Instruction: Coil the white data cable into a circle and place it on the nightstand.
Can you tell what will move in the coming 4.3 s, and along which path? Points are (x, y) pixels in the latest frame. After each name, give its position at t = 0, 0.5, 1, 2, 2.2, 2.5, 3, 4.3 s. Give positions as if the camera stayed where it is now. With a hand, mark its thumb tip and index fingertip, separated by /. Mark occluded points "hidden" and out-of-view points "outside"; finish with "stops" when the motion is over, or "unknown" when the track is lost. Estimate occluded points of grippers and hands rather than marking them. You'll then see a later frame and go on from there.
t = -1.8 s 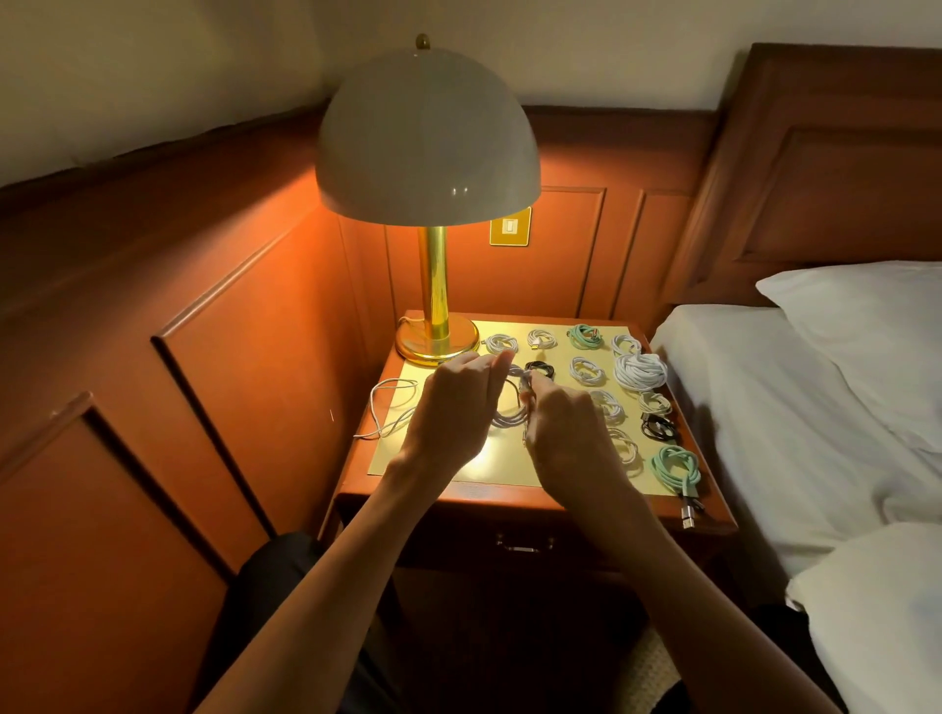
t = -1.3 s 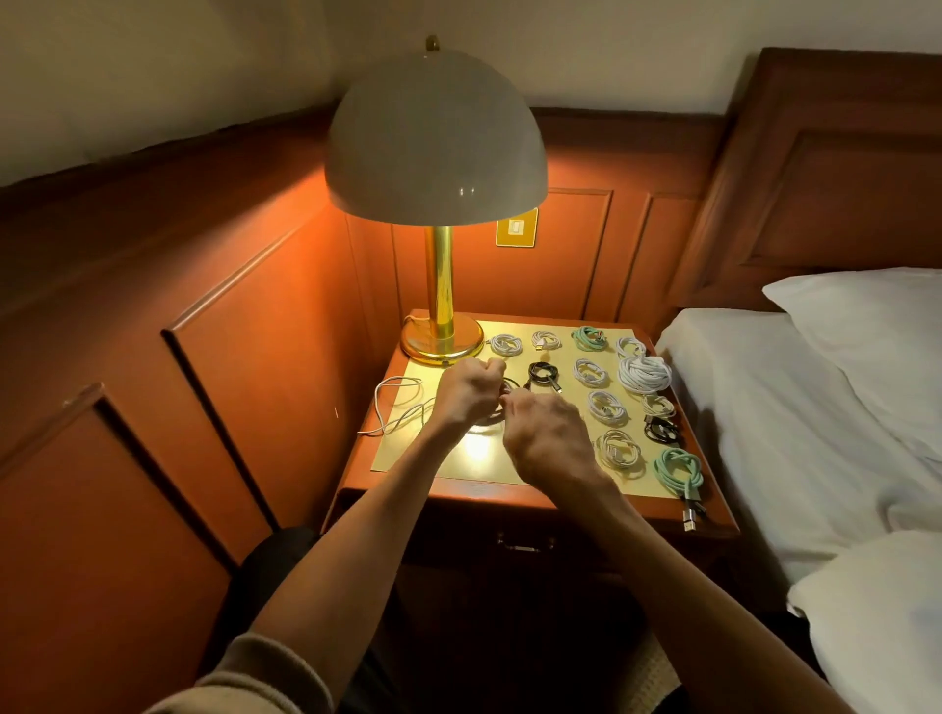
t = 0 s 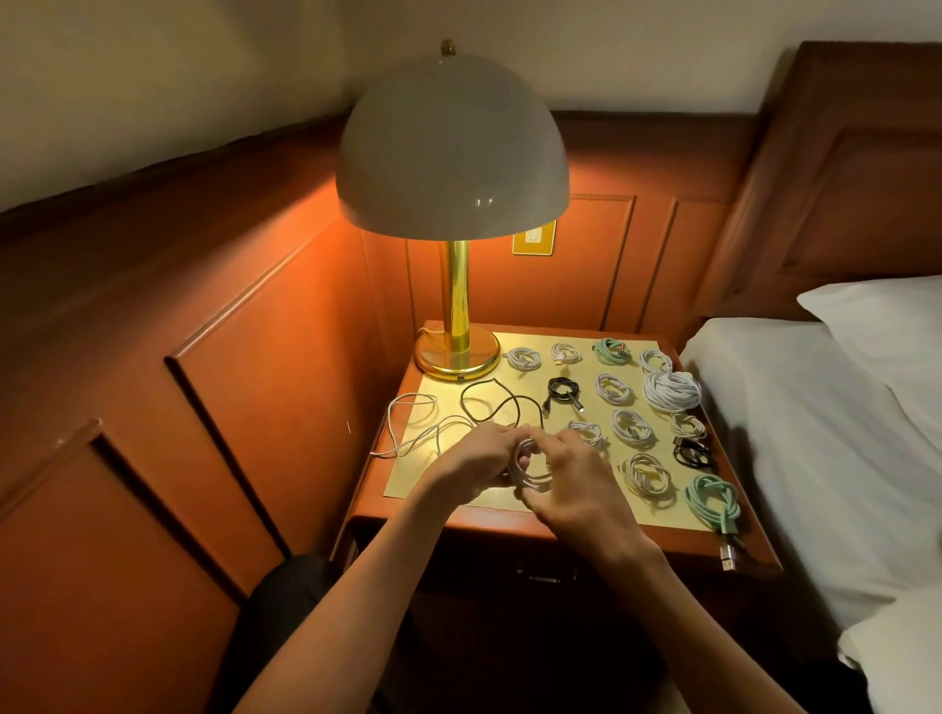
white data cable: (530, 462) (534, 353) (513, 387) (523, 400) (527, 405) (535, 415) stops
white data cable: (417, 425) (437, 424) (419, 413) (466, 579) (541, 582) (559, 646) (579, 662) (547, 551)
left hand: (535, 431)/(542, 454) (451, 415)/(441, 403) (425, 419)/(422, 429) (476, 388)/(481, 449) (508, 417)/(504, 394) (511, 449)/(516, 479) (545, 508)/(560, 510) (521, 487)/(559, 497)
right hand: (516, 491)/(519, 431) (520, 372)/(545, 354) (514, 391)/(525, 387) (515, 426)/(497, 378) (558, 437)/(531, 419) (541, 473)/(526, 460) (559, 486)/(541, 478) (559, 465)/(551, 487)

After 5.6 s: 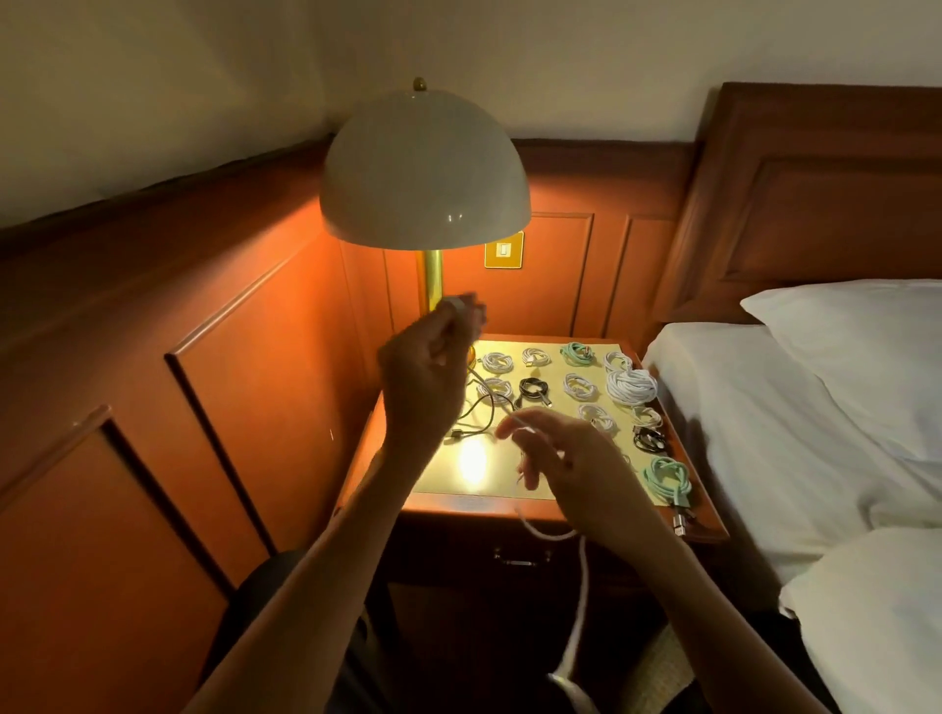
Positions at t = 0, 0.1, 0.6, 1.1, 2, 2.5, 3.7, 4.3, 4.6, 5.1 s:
white data cable: (508, 412) (505, 388) (488, 354) (532, 420) (524, 379) (533, 405) (499, 409) (505, 415) (503, 425) (512, 431)
left hand: (465, 312)/(475, 314) (497, 364)/(499, 361) (444, 329)/(474, 320) (519, 412)/(520, 427) (524, 378)/(526, 388) (511, 378)/(547, 377) (476, 379)/(508, 395) (486, 387)/(500, 414) (477, 396)/(510, 420) (499, 405)/(508, 441)
right hand: (514, 423)/(496, 432) (527, 415)/(514, 419) (523, 385)/(510, 389) (565, 423)/(549, 406) (538, 408)/(534, 398) (553, 378)/(523, 373) (509, 393)/(512, 394) (501, 399)/(505, 403) (506, 398)/(501, 400) (522, 414)/(515, 396)

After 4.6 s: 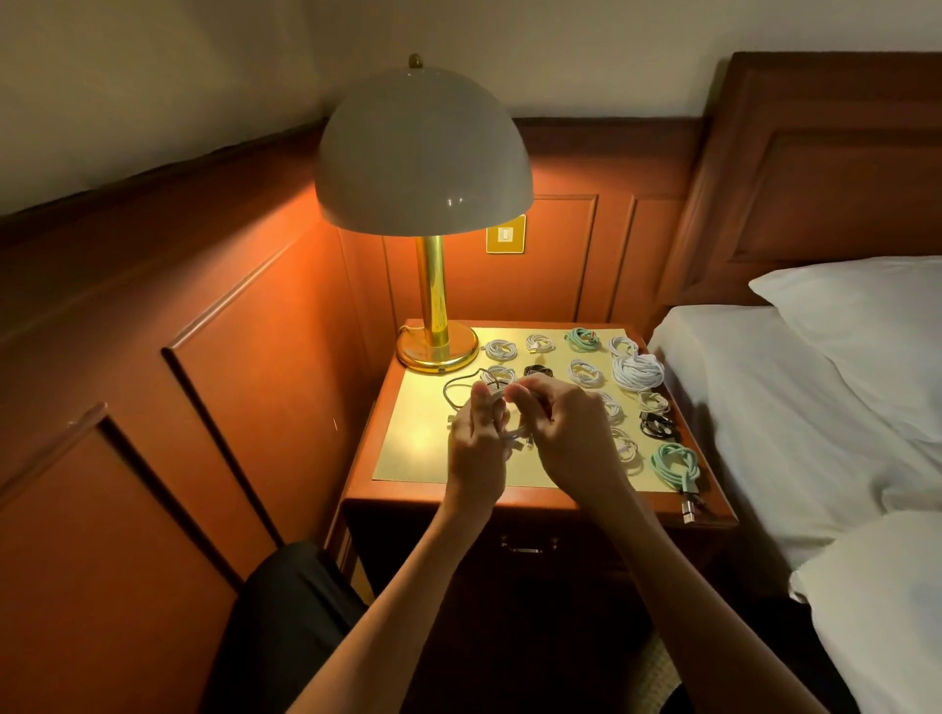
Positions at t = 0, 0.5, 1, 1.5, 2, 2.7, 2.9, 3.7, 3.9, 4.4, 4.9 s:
white data cable: (508, 415) (517, 421) (523, 397) (527, 408) (517, 415) (515, 421) (510, 422) (492, 390) (522, 410) stops
left hand: (481, 385)/(515, 409) (504, 395)/(513, 431) (502, 369)/(512, 399) (517, 378)/(511, 370) (508, 381)/(509, 396) (509, 386)/(510, 425) (506, 379)/(512, 419) (472, 352)/(476, 396) (505, 371)/(508, 417) (514, 376)/(528, 411) (506, 382)/(505, 394)
right hand: (510, 387)/(506, 390) (528, 404)/(520, 385) (548, 396)/(525, 394) (523, 407)/(523, 403) (523, 406)/(520, 412) (501, 421)/(518, 411) (521, 407)/(524, 387) (540, 410)/(536, 395) (544, 408)/(546, 394) (540, 411)/(546, 404) (535, 409)/(510, 413)

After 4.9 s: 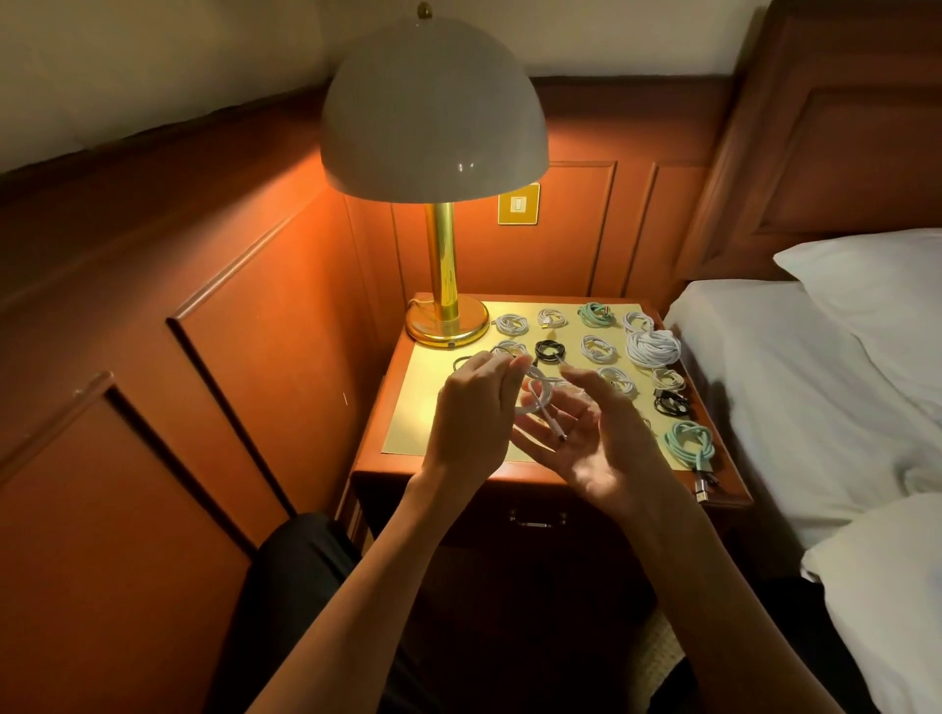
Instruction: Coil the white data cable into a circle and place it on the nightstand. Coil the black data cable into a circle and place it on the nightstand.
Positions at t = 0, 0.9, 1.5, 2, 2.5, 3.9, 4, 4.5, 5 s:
white data cable: (536, 392) (524, 389) (517, 398) (523, 382) (503, 377) (510, 382) (511, 382) (541, 385) (560, 371)
black data cable: (464, 362) (464, 362) (464, 362) (464, 362) (464, 362) (464, 362) (464, 362) (485, 361) (478, 360)
left hand: (518, 356)/(517, 368) (508, 357)/(522, 395) (496, 363)/(510, 394) (514, 356)/(507, 377) (489, 344)/(504, 374) (496, 354)/(523, 376) (497, 357)/(525, 376) (494, 365)/(491, 381) (473, 379)/(469, 384)
right hand: (547, 384)/(521, 388) (552, 396)/(544, 379) (531, 406)/(512, 396) (513, 395)/(501, 392) (497, 416)/(488, 431) (533, 391)/(530, 390) (527, 395)/(526, 391) (554, 396)/(553, 394) (576, 381)/(576, 376)

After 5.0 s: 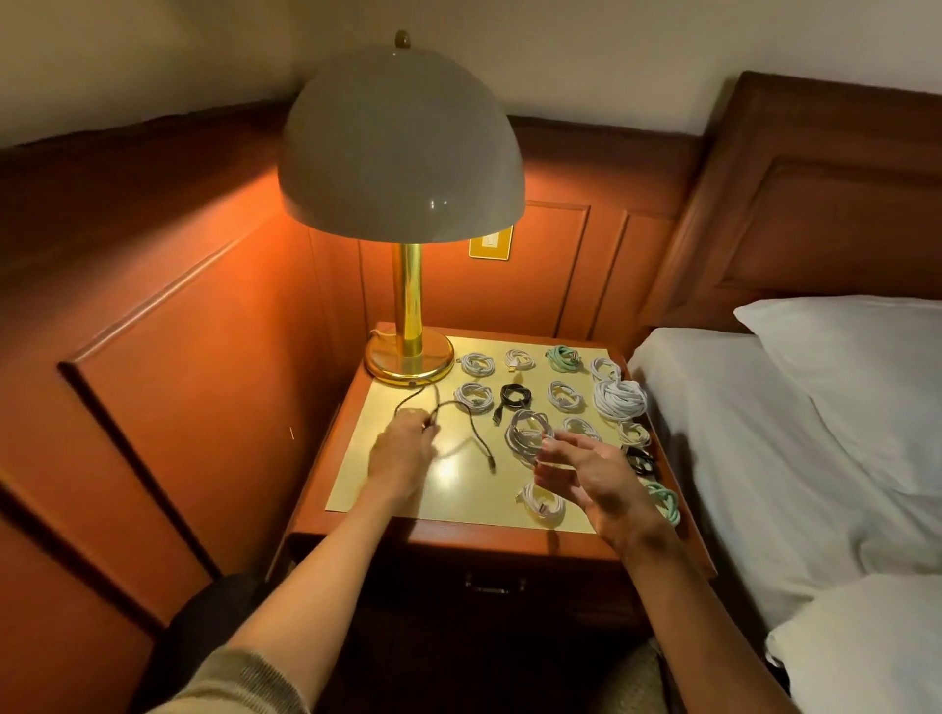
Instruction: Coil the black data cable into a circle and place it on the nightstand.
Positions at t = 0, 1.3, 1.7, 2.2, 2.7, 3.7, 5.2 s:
white data cable: (528, 434) (467, 439) stops
black data cable: (440, 411) (445, 453) (471, 483) (459, 540) (547, 712) (503, 545) (555, 621)
left hand: (434, 427)/(428, 433) (429, 459)/(442, 468) (486, 536)/(477, 536) (442, 527)/(475, 575) (430, 473)/(479, 449) (494, 534)/(489, 541) (495, 587)/(505, 630)
right hand: (544, 446)/(544, 439) (478, 441)/(479, 448) (494, 452)/(497, 459) (475, 463)/(456, 438) (496, 534)/(469, 520) (481, 599)/(475, 589) (521, 640)/(502, 604)

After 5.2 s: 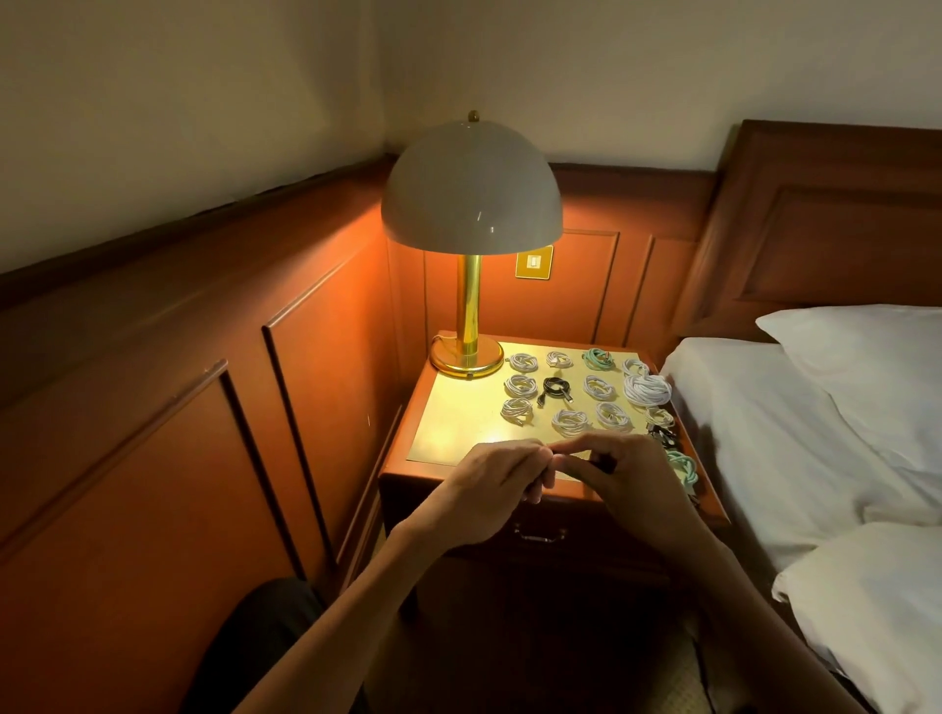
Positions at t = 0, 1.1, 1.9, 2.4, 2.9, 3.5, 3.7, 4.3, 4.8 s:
black data cable: (581, 459) (563, 455) (563, 478) (559, 502) (563, 473) (559, 483) (550, 476) (561, 457) (534, 467)
left hand: (544, 449)/(550, 481) (552, 412)/(545, 447) (570, 440)/(557, 456) (556, 478)/(545, 499) (556, 445)/(543, 469) (552, 449)/(539, 472) (548, 439)/(534, 478) (553, 438)/(547, 461) (526, 441)/(517, 475)
right hand: (561, 461)/(549, 446) (579, 420)/(572, 411) (568, 449)/(562, 431) (559, 483)/(556, 492) (574, 447)/(561, 451) (549, 488)/(549, 473) (550, 478)/(558, 456) (590, 412)/(565, 418) (583, 469)/(580, 456)

